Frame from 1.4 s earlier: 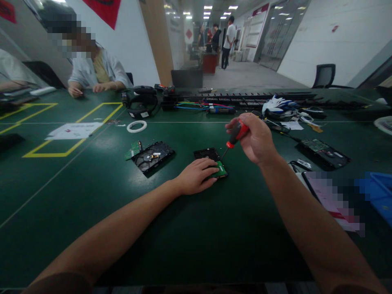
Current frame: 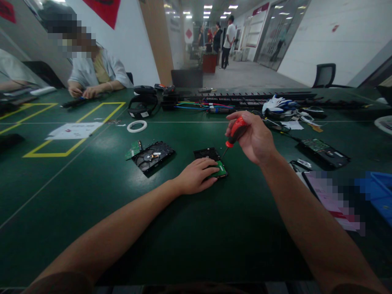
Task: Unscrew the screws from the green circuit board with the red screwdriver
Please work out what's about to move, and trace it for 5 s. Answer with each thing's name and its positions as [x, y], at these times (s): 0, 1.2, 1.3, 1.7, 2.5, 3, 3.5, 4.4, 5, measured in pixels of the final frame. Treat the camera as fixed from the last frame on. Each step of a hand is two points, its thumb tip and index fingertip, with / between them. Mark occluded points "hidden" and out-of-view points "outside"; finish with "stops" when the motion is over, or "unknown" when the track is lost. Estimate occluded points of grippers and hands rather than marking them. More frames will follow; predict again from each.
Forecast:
right hand: [244, 110]/[233, 119] [240, 114]/[238, 121] [239, 114]/[237, 121] [248, 107]/[232, 121] [253, 103]/[235, 121] [242, 113]/[237, 119] [248, 110]/[232, 119] [242, 110]/[231, 122] [240, 113]/[231, 118]

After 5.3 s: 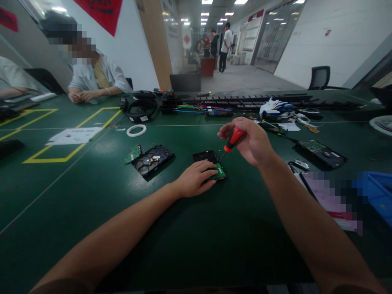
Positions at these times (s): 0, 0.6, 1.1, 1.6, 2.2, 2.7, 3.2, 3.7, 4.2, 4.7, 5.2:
right hand: [235, 121]/[233, 125] [241, 117]/[226, 125] [237, 119]/[232, 124] [237, 118]/[232, 126] [235, 119]/[226, 124] [237, 117]/[229, 123] [238, 117]/[229, 124] [235, 119]/[230, 119] [240, 111]/[231, 127] [237, 117]/[228, 125] [234, 120]/[229, 127]

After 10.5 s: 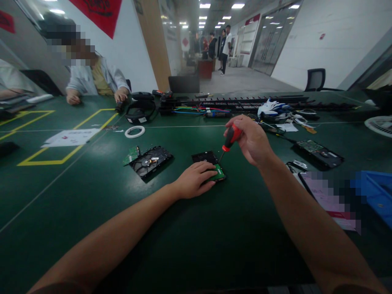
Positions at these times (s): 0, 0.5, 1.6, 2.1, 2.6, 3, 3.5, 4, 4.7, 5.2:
right hand: [234, 122]/[229, 125] [241, 114]/[227, 126] [234, 120]/[230, 128] [234, 121]/[225, 125] [238, 115]/[227, 123] [234, 119]/[228, 125] [233, 122]/[227, 126] [243, 113]/[226, 125] [233, 123]/[227, 127] [239, 116]/[224, 124]

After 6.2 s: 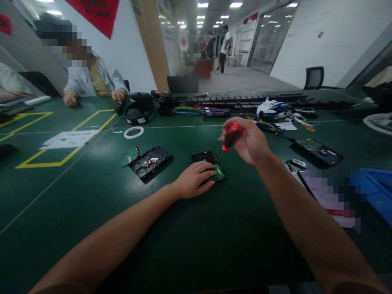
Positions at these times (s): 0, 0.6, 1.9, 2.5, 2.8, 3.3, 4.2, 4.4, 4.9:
right hand: [236, 114]/[228, 125] [234, 119]/[230, 125] [227, 128]/[222, 115] [222, 134]/[219, 116] [222, 135]/[220, 114] [227, 133]/[223, 116] [228, 122]/[231, 121] [224, 119]/[229, 124] [232, 102]/[229, 126]

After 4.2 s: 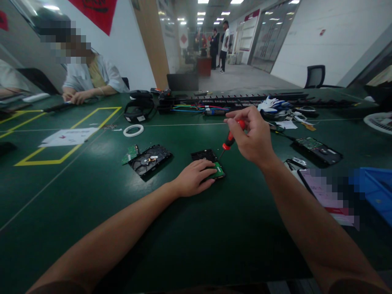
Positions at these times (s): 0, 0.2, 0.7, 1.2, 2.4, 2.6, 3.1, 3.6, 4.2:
red and black screwdriver: [229, 141] [229, 141] [226, 138] [227, 138] [232, 144] [234, 145] stops
right hand: [228, 120]/[232, 120] [225, 118]/[230, 122] [232, 100]/[230, 124] [229, 103]/[234, 124] [257, 114]/[236, 129] [262, 115]/[238, 128] [262, 117]/[239, 132] [263, 120]/[241, 132] [264, 120]/[241, 132]

